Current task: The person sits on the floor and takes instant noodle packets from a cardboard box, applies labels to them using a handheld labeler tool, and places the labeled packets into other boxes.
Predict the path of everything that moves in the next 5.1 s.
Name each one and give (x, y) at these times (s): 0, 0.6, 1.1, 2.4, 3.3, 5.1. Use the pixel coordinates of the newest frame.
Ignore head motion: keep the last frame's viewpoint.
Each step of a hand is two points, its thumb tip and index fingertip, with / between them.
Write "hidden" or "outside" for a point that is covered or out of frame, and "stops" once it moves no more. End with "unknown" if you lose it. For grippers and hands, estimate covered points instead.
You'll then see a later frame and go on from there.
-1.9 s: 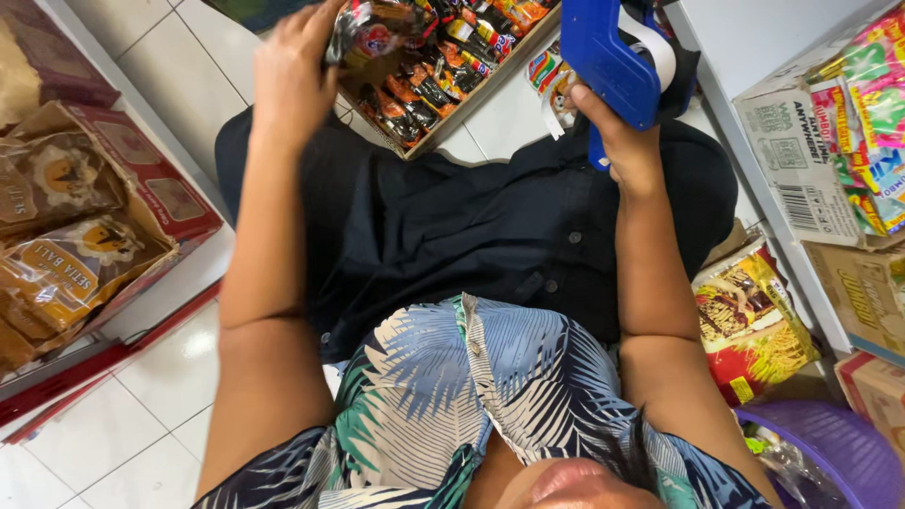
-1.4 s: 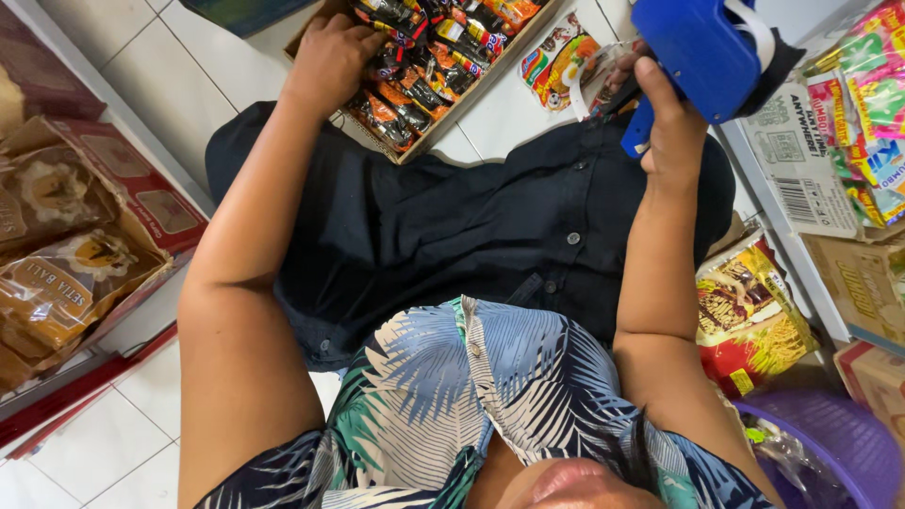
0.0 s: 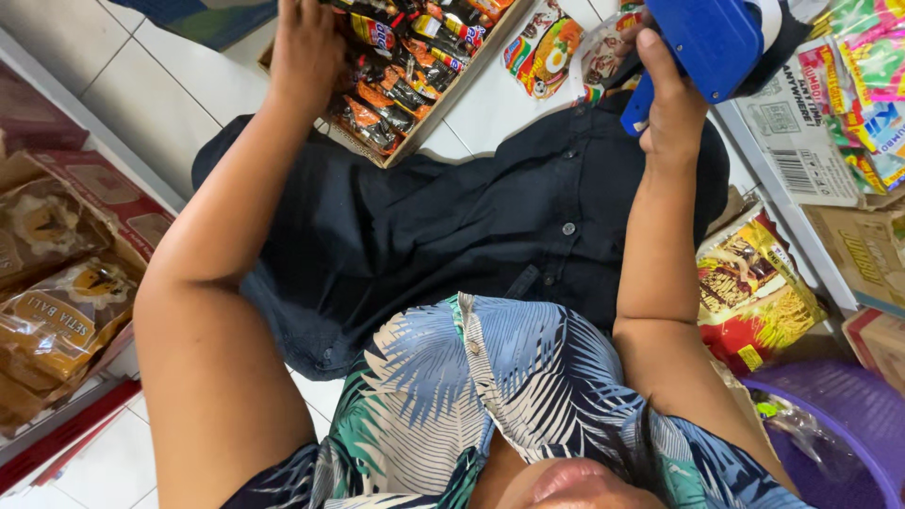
blue handheld price labeler: (711, 45) (722, 47) (766, 56) (823, 89) (799, 54) outside
white Indomie noodle packet: (543, 49) (543, 49) (543, 49) (543, 49) (533, 48) (487, 99)
white Indomie noodle packet: (611, 54) (611, 54) (611, 54) (611, 54) (628, 39) (522, 99)
left hand: (331, 57)/(323, 38) (352, 52)/(350, 41) (403, 80)/(401, 36) (520, 121)/(537, 71) (603, 84)/(606, 27) unknown
right hand: (645, 38)/(651, 17) (654, 39)/(661, 18) (706, 29)/(719, 22) (766, 44)/(783, 44) (740, 27)/(745, 7) (680, 24)/(698, 2)

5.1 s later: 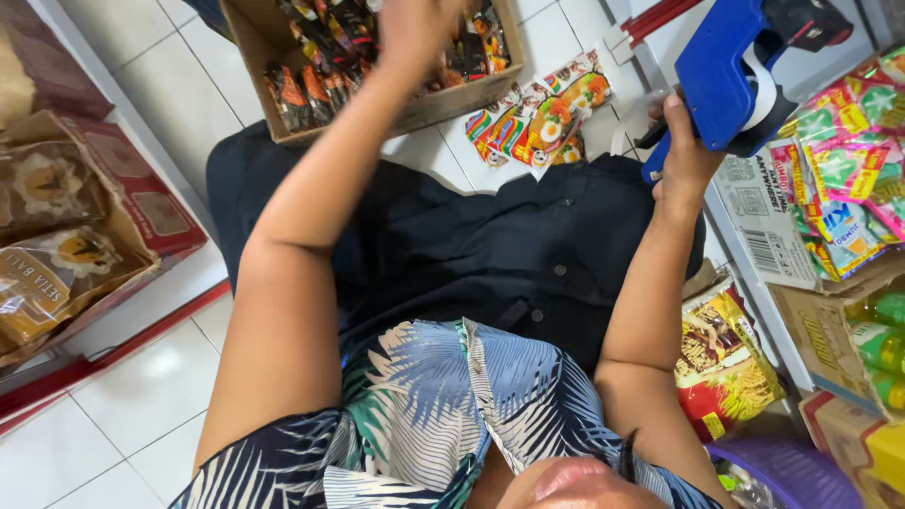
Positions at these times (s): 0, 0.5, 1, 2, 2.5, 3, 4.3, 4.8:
blue handheld price labeler: (733, 78) (723, 78) (713, 78) (610, 99) (609, 89) (507, 135) (556, 91) (558, 82)
black and orange Sedaap noodle packet: hidden hidden (330, 24) (489, 138) (479, 138) (420, 118) (382, 50) (382, 50)
right hand: (671, 100)/(686, 86) (666, 105)/(679, 96) (655, 103)/(668, 90) (548, 148)/(569, 116) (552, 150)/(565, 121) (487, 183)/(488, 158) (528, 150)/(530, 130) (527, 143)/(527, 125)

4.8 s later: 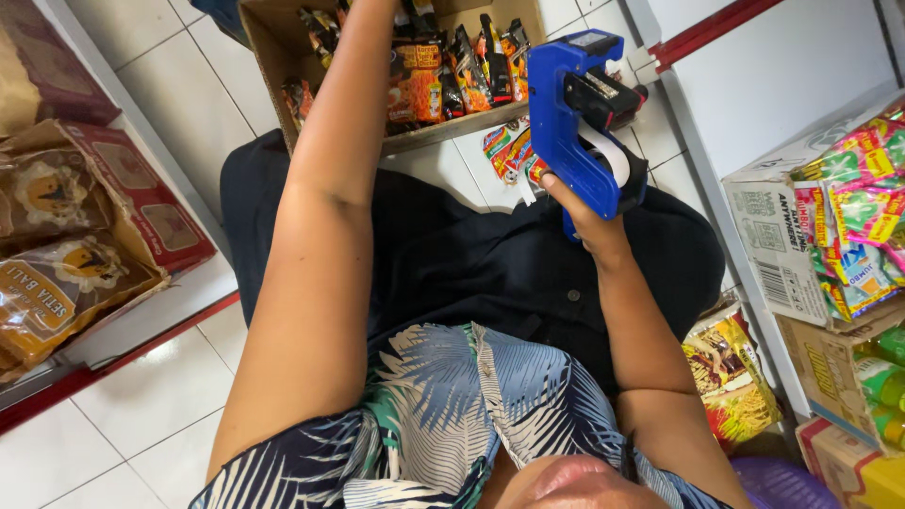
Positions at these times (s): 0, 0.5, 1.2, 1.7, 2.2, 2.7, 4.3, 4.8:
blue handheld price labeler: (583, 120) (602, 118) (663, 137) (564, 162) (534, 161) (599, 121) (613, 89) (621, 89)
black and orange Sedaap noodle packet: hidden (441, 41) (547, 187) (466, 143) (384, 93) (471, 66) (480, 59) (480, 59)
right hand: (547, 180)/(548, 160) (548, 176)/(553, 158) (583, 166)/(613, 136) (531, 199)/(540, 169) (524, 207)/(539, 164) (561, 173)/(569, 155) (567, 146)/(573, 132) (571, 148)/(576, 135)

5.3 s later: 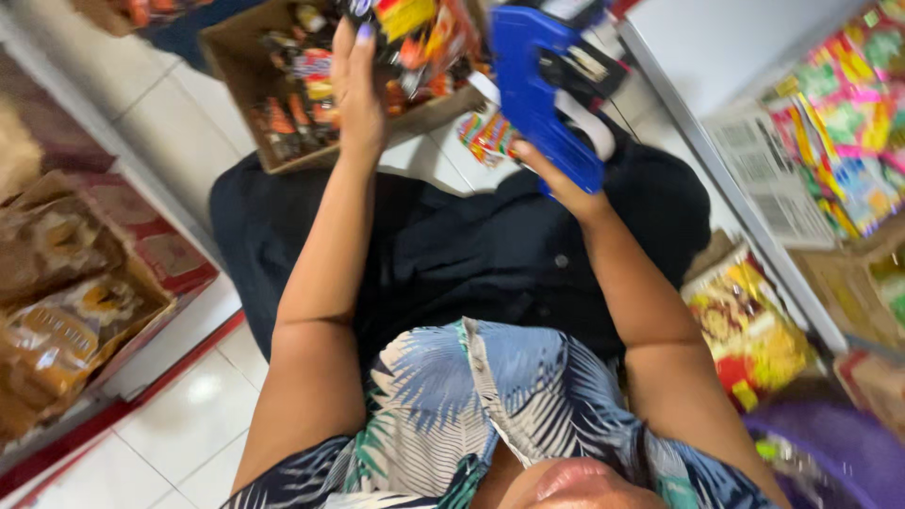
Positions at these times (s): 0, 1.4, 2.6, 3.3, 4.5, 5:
blue handheld price labeler: (552, 92) hidden (629, 52) stops
black and orange Sedaap noodle packet: (417, 28) (473, 168) (525, 90) (566, 70) hidden hidden
left hand: (374, 54)/(361, 21) (426, 157)/(443, 143) (419, 101)/(408, 72) (440, 129)/(459, 106) (463, 142)/(494, 116) (465, 144)/(496, 117)

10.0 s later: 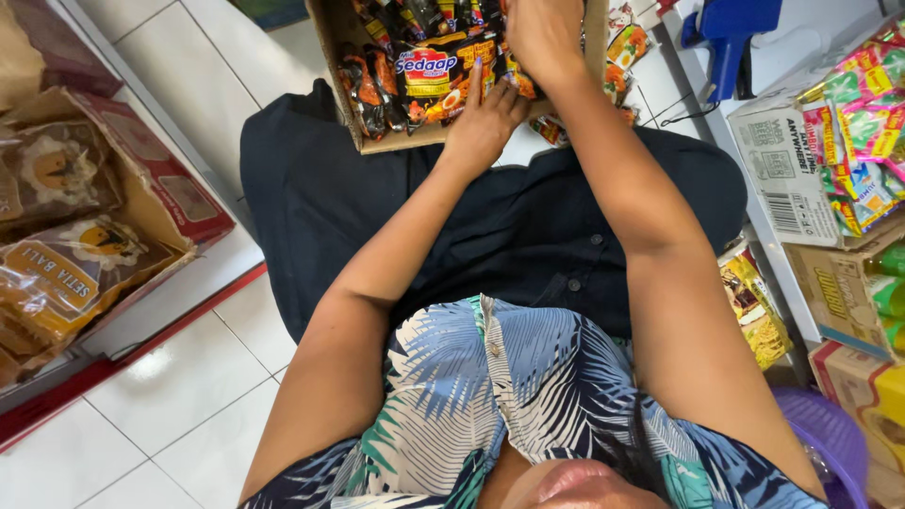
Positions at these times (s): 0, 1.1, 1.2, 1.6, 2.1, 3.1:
open cardboard box of noodle packets: (455, 59) (457, 50) (457, 49) (461, 47) (465, 55) (463, 41)
black and orange Sedaap noodle packet: (441, 81) (437, 87) (437, 83) (361, 55) (355, 44) (346, 28)
left hand: (501, 120)/(521, 96) (328, 41)/(303, 21) (331, 42)/(305, 20) (338, 45)/(312, 14) (345, 53)/(316, 18) (340, 55)/(313, 27)
right hand: (503, 17)/outside (463, 90)/(474, 41) (463, 83)/(474, 40) (384, 80)/(388, 33) (322, 18)/(339, 10) (368, 51)/(379, 25)

